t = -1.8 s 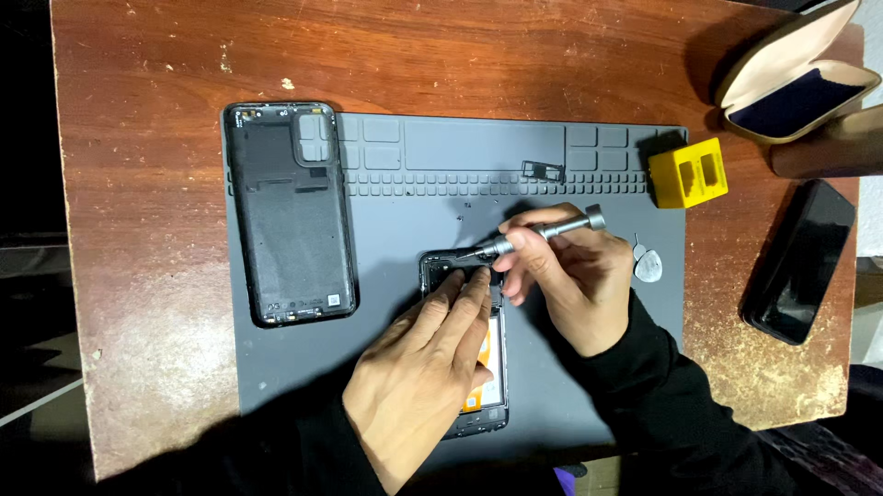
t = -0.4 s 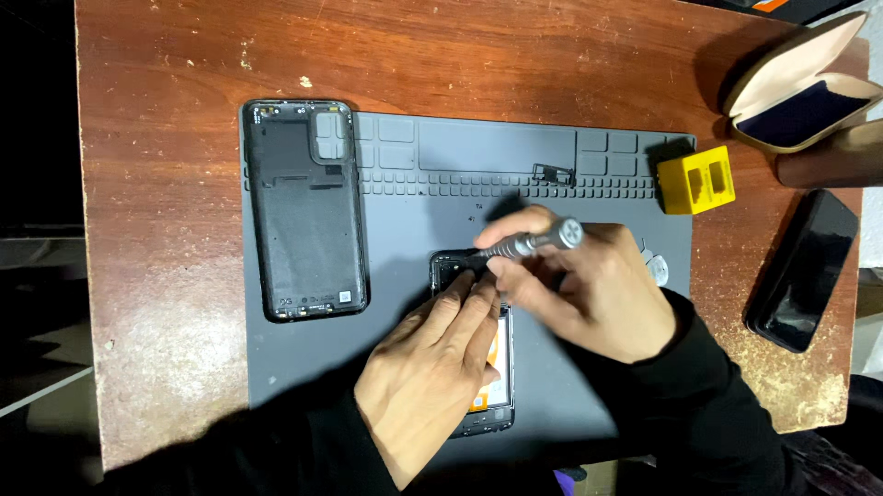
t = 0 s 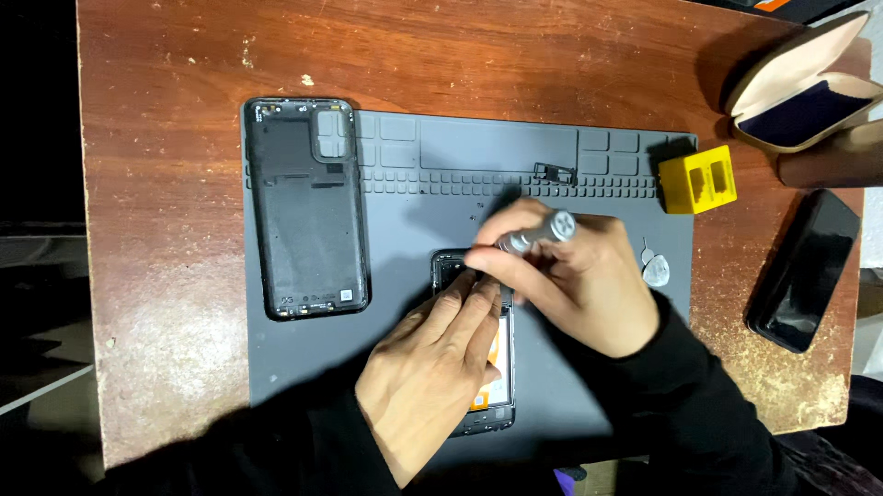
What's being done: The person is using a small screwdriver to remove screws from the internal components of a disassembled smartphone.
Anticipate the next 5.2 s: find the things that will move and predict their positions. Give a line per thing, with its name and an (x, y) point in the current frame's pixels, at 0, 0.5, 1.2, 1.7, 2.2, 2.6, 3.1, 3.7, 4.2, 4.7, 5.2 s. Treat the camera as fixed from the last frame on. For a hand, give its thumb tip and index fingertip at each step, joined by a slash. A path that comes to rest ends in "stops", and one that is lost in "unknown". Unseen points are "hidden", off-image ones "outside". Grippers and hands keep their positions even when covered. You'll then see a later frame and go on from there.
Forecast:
silver precision screwdriver: (526, 238) (522, 242) (518, 247) (512, 259) (515, 271) (520, 259) (534, 233) (559, 224) (555, 220) (576, 227) (574, 226)
tiny screw: (473, 218) (473, 218) (473, 218) (473, 218) (473, 218) (473, 218) (473, 218) (473, 218) (474, 219) (495, 241) (494, 231)
right hand: (468, 262)/(480, 251) (472, 262)/(487, 249) (488, 272)/(474, 246) (489, 276)/(479, 254) (477, 283)/(474, 261) (467, 282)/(469, 265) (479, 259)/(488, 241) (529, 234)/(527, 214) (524, 231)/(526, 214) (554, 234)/(545, 222) (551, 232)/(546, 218)

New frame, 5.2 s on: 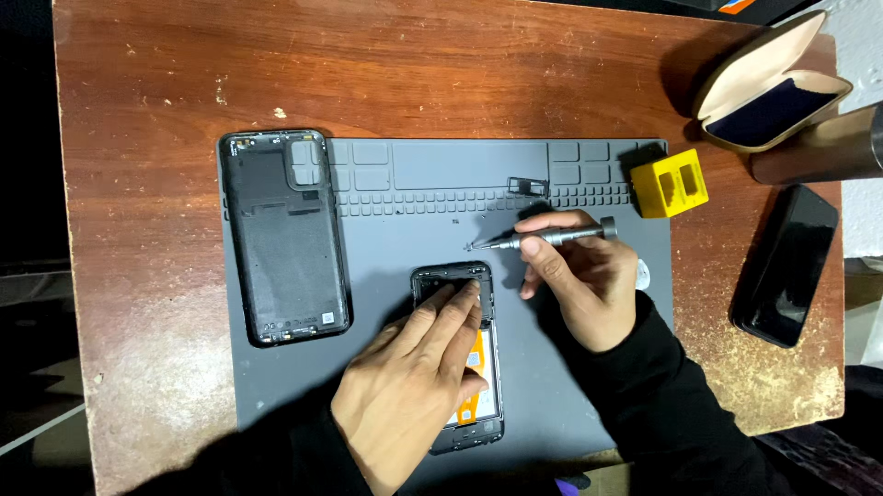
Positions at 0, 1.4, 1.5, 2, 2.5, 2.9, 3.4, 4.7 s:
tiny screw: (469, 247) (474, 246) (474, 246) (477, 270) stops
left hand: (482, 383)/(474, 307) (487, 323)/(467, 263) (485, 322)/(464, 259) (474, 314)/(454, 249) (474, 313)/(456, 258) (475, 313)/(459, 258) (474, 313)/(461, 266) (478, 312)/(465, 266)
right hand: (524, 245)/(520, 231) (528, 241)/(521, 237) (528, 241)/(522, 244) (526, 247)/(525, 240) (520, 242)/(523, 245) (518, 239)/(522, 238) (520, 236)/(525, 246) (506, 239)/(521, 243)

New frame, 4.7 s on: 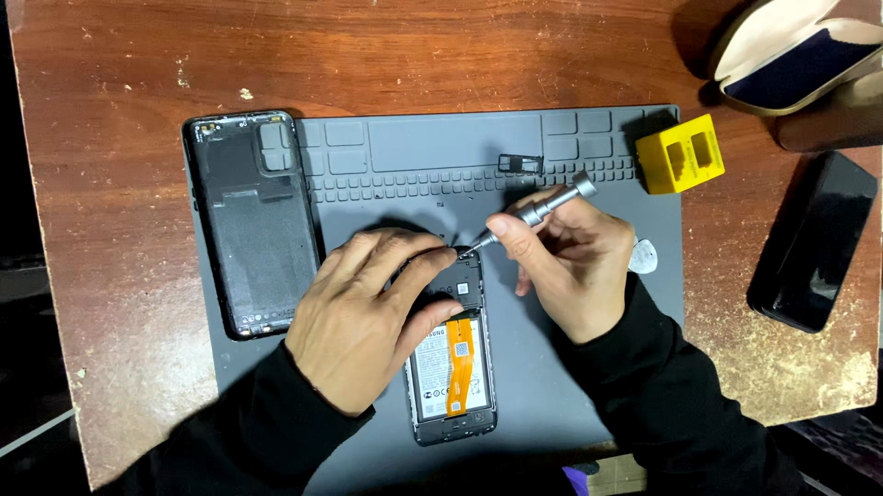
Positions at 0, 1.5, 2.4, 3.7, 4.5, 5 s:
silver precision screwdriver: (531, 215) (531, 232) (497, 231) (503, 232) (509, 223) (516, 221)
left hand: (464, 303)/(449, 253) (451, 299)/(446, 271) stops
right hand: (493, 224)/(510, 228) (486, 237)/(510, 247) (476, 262)/(463, 242) (468, 253)/(528, 266) (470, 245)/(485, 246) (472, 238)/(482, 238)

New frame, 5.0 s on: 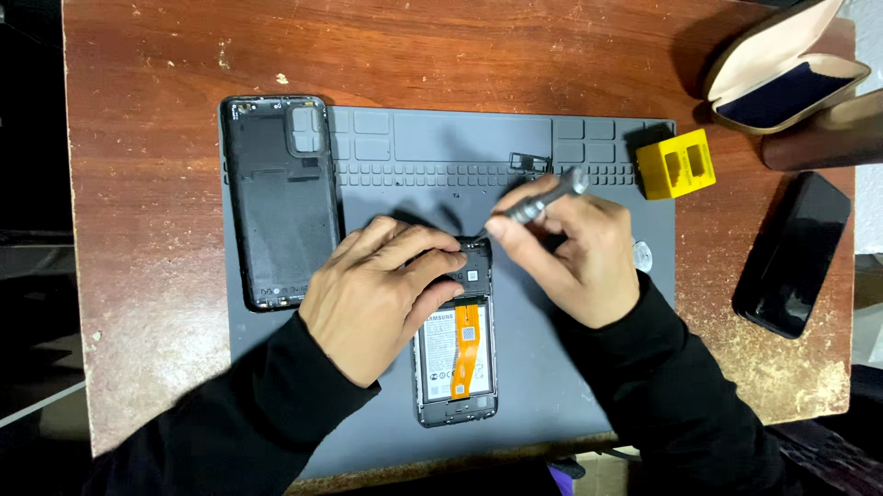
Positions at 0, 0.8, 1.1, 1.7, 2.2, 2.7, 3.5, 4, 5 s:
silver precision screwdriver: (531, 208) (553, 194) (550, 193) (549, 181) (555, 176) (572, 180) (530, 221) (529, 217) (529, 203)
right hand: (489, 222)/(498, 224) (559, 178)/(531, 209) (557, 177)/(525, 208) (555, 169)/(519, 186) (560, 166)/(521, 179) (547, 186)/(529, 182) (497, 230)/(497, 223) (491, 230)/(495, 222) (481, 225)/(500, 221)

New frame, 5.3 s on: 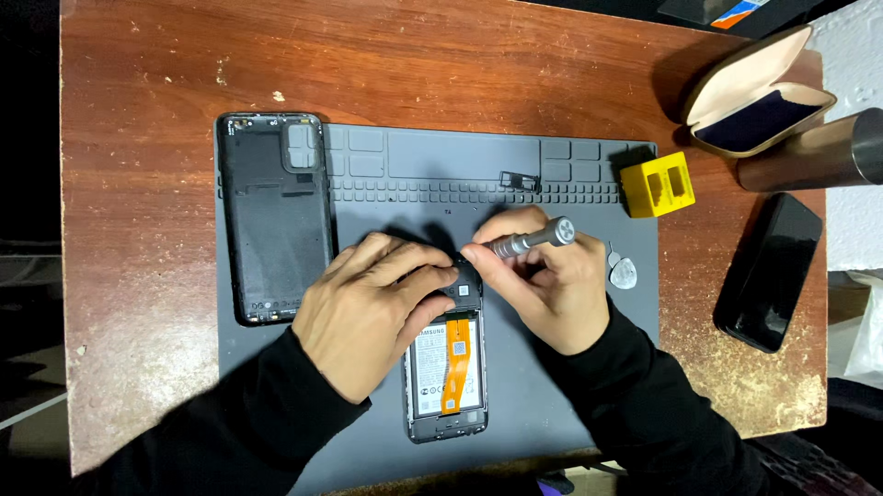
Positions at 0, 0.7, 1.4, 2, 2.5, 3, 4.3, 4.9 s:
left hand: (452, 300)/(451, 270) (450, 301)/(451, 272) (462, 343)/(463, 295) (467, 357)/(467, 299) stops
right hand: (468, 248)/(493, 258) (473, 253)/(513, 269) (477, 259)/(481, 245) (481, 263)/(471, 249) (467, 261)/(499, 270) (464, 263)/(484, 244) (481, 268)/(470, 247) (469, 257)/(479, 244)

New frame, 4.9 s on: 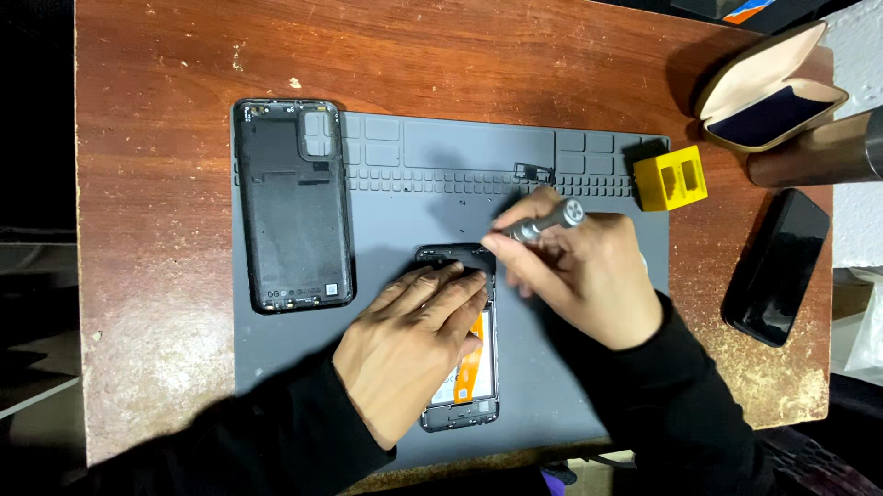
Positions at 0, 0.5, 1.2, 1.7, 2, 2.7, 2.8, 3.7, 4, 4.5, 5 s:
silver precision screwdriver: (533, 226) (534, 228) (527, 239) (561, 199) (540, 203) (578, 217) (584, 231) (567, 246) (568, 244) (570, 257) (571, 270)
tiny screw: (462, 231) (462, 231) (462, 231) (462, 231) (462, 231) (504, 252) (509, 263) (498, 281) stops
right hand: (487, 246)/(497, 234) (489, 250)/(495, 249) (500, 260)/(487, 242) (521, 201)/(531, 204) (508, 205)/(515, 202) (548, 214)/(544, 208) (551, 227)/(551, 231) (537, 245)/(540, 251) (536, 244)/(540, 250) (525, 264)/(540, 254) (521, 278)/(544, 262)

